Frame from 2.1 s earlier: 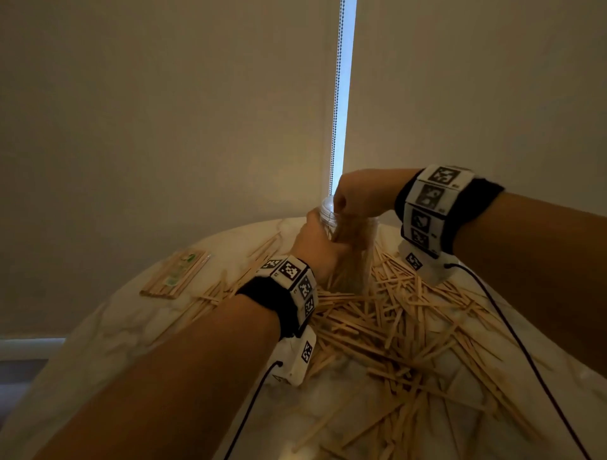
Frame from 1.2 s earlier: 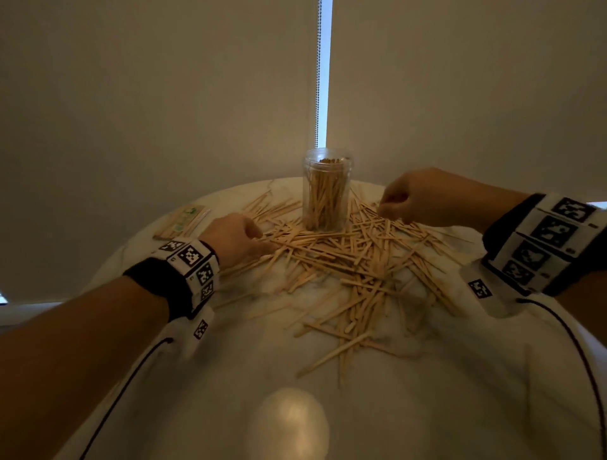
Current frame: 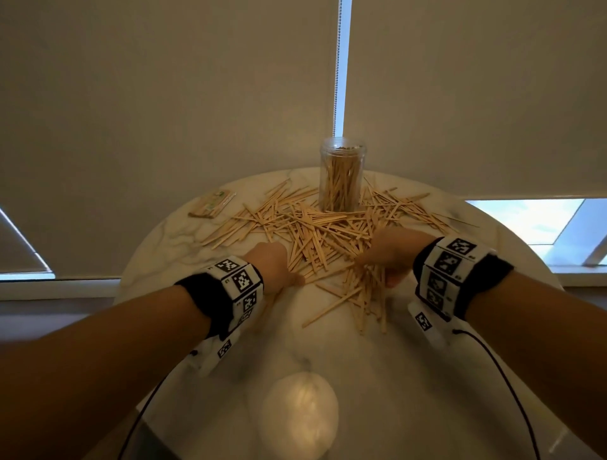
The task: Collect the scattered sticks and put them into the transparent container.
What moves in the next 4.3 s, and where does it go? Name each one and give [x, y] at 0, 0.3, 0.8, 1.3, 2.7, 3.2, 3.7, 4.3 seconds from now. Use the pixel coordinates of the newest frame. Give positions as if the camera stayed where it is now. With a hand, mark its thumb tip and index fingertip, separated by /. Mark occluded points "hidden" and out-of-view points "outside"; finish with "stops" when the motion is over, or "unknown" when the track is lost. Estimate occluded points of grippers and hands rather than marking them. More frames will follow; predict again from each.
bunch of wooden sticks: [377, 285] [382, 280] [400, 282] [378, 249] [324, 194] [329, 202] [297, 202] [278, 227]
left hand: [303, 276]/[280, 272] [283, 271]/[274, 273] [283, 271]/[274, 268] [284, 242]/[282, 255] [329, 186]/[336, 209] [346, 198]/[344, 222] [306, 172]/[310, 196] [301, 233]/[281, 252]
right hand: [359, 267]/[375, 269] [384, 272]/[386, 271] [400, 265]/[400, 269] [376, 234]/[373, 232] [343, 145]/[341, 150] [332, 142]/[333, 135] [312, 177]/[330, 165] [328, 352]/[316, 313]

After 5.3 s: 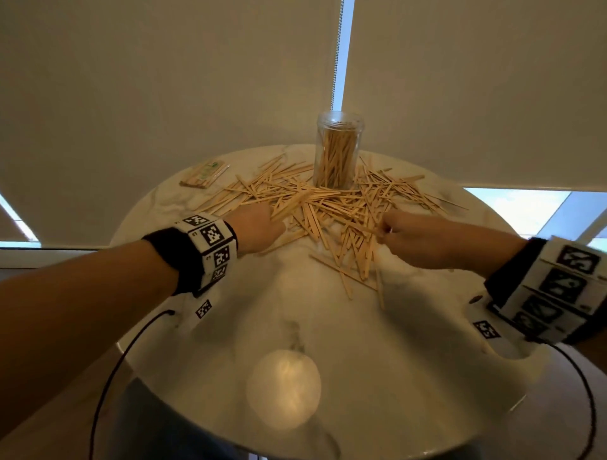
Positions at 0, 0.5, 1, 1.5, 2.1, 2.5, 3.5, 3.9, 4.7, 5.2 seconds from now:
bunch of wooden sticks: [285, 210] [289, 223] [285, 220] [280, 196] [318, 166] [274, 128] [359, 120] [293, 92] [329, 93] [338, 132]
small bunch of wooden sticks: [356, 270] [352, 256] [377, 248] [380, 216] [330, 176] hidden hidden hidden hidden hidden
left hand: [284, 221]/[272, 227] [286, 243]/[270, 237] [285, 234]/[268, 249] [297, 190]/[293, 205] [343, 154]/[341, 177] [280, 113]/[291, 133] [376, 129]/[374, 135] [306, 66]/[305, 86] [348, 78]/[352, 81] [325, 70]/[345, 96]
right hand: [378, 234]/[377, 243] [345, 266]/[370, 269] [374, 262]/[388, 277] [374, 213]/[373, 243] [320, 179]/[317, 202] [333, 160]/[321, 177] [364, 65]/[348, 90] [325, 105]/[338, 83] [339, 112]/[342, 129] [339, 132]/[343, 136]

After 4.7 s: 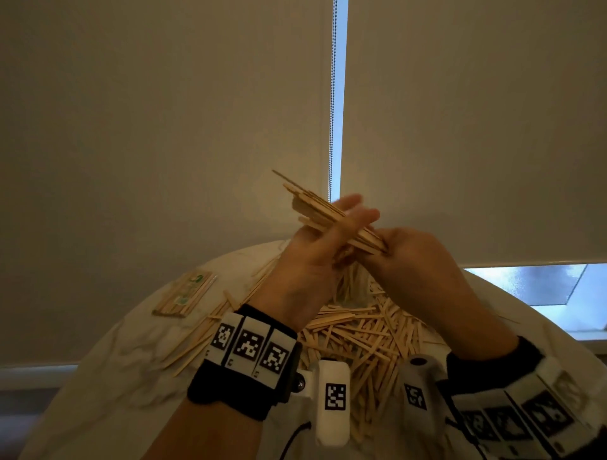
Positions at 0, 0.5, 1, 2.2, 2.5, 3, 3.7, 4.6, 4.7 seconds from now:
bunch of wooden sticks: [337, 220] [353, 266] [350, 257] [350, 256] [350, 259] hidden hidden hidden hidden
bunch of wooden sticks: hidden hidden hidden hidden hidden hidden hidden [284, 400] [279, 376]
left hand: [364, 210]/[364, 205] [330, 198]/[358, 222] [339, 222]/[331, 251] [360, 267]/[334, 241] [354, 266]/[330, 240] [337, 325]/[315, 298] [332, 391]/[307, 350] [283, 351]/[278, 343] [272, 343]/[267, 344]
right hand: [351, 240]/[357, 259] [354, 264]/[358, 264] [355, 260]/[362, 249] [338, 228]/[345, 233] [340, 229]/[345, 237] [392, 293]/[410, 307] [355, 394]/[388, 376] [420, 388]/[419, 401] [429, 384]/[424, 400]

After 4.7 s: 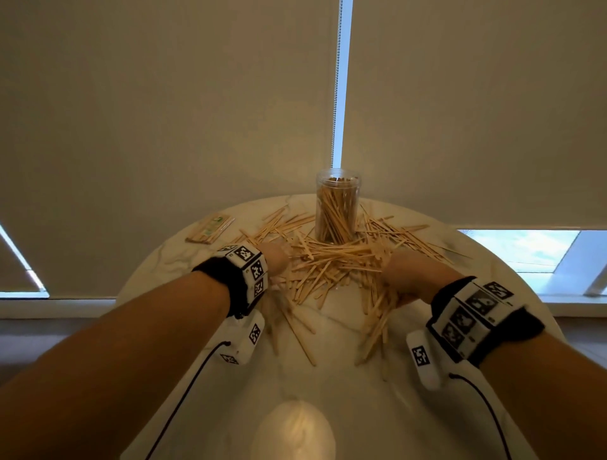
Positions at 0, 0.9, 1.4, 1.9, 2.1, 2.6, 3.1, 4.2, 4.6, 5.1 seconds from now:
bunch of wooden sticks: [281, 280] [317, 205] [267, 196] [268, 204] [296, 202] [308, 196] [334, 203] [301, 190] [278, 194] [302, 188]
left hand: [276, 255]/[273, 259] [341, 186]/[347, 205] [269, 180]/[279, 176] [266, 184]/[277, 190] [298, 177]/[313, 185] [310, 172]/[325, 179] [358, 186]/[352, 207] [307, 158]/[310, 179] [284, 157]/[289, 179] [307, 169]/[316, 187]
right hand: [383, 278]/[378, 289] [323, 235]/[325, 223] [311, 245]/[300, 235] [334, 188]/[325, 184] [320, 171]/[311, 166] [316, 166]/[310, 159] [327, 141]/[319, 163] [310, 255]/[310, 245] [331, 238]/[328, 250] [302, 235]/[314, 244]

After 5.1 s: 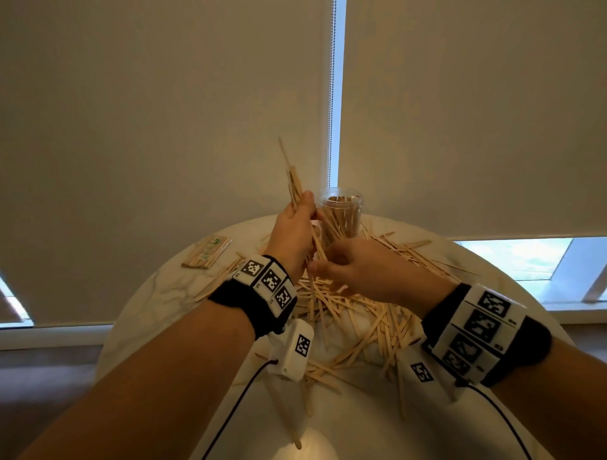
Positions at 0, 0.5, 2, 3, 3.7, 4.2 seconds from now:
bunch of wooden sticks: [305, 213] [307, 229] [352, 260] [372, 168] [341, 218] [338, 229]
left hand: [309, 193]/[320, 211] [321, 205]/[324, 230] [319, 220]/[326, 244] [321, 219]/[307, 213] [339, 229]/[322, 203] [339, 243]/[310, 221]
right hand: [307, 263]/[320, 272] [333, 231]/[336, 225] [374, 228]/[383, 259] [379, 148]/[391, 171] [327, 198]/[344, 199] [351, 172]/[358, 186]

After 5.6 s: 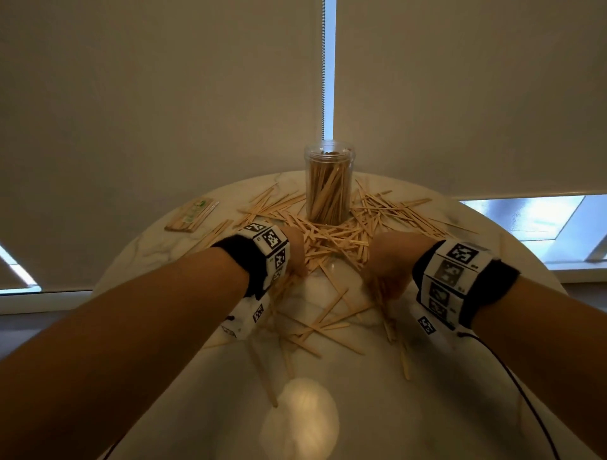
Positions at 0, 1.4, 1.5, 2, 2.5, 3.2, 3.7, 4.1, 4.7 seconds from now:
bunch of wooden sticks: [379, 285] [315, 223] [311, 213] [309, 204] [304, 201] [306, 202] [303, 194] [308, 200] [295, 190]
left hand: [309, 268]/[290, 252] [329, 194]/[334, 213] [325, 199]/[332, 214] [320, 194]/[328, 206] [316, 188]/[330, 195] [307, 200]/[309, 201] [308, 169]/[327, 182] [307, 172]/[332, 184] [301, 168]/[316, 175]
right hand: [362, 276]/[377, 277] [318, 237]/[317, 243] [309, 235]/[306, 241] [324, 182]/[322, 173] [315, 195]/[315, 200] [313, 178]/[322, 193] [324, 186]/[332, 199] [316, 188]/[315, 202] [306, 195]/[313, 212]

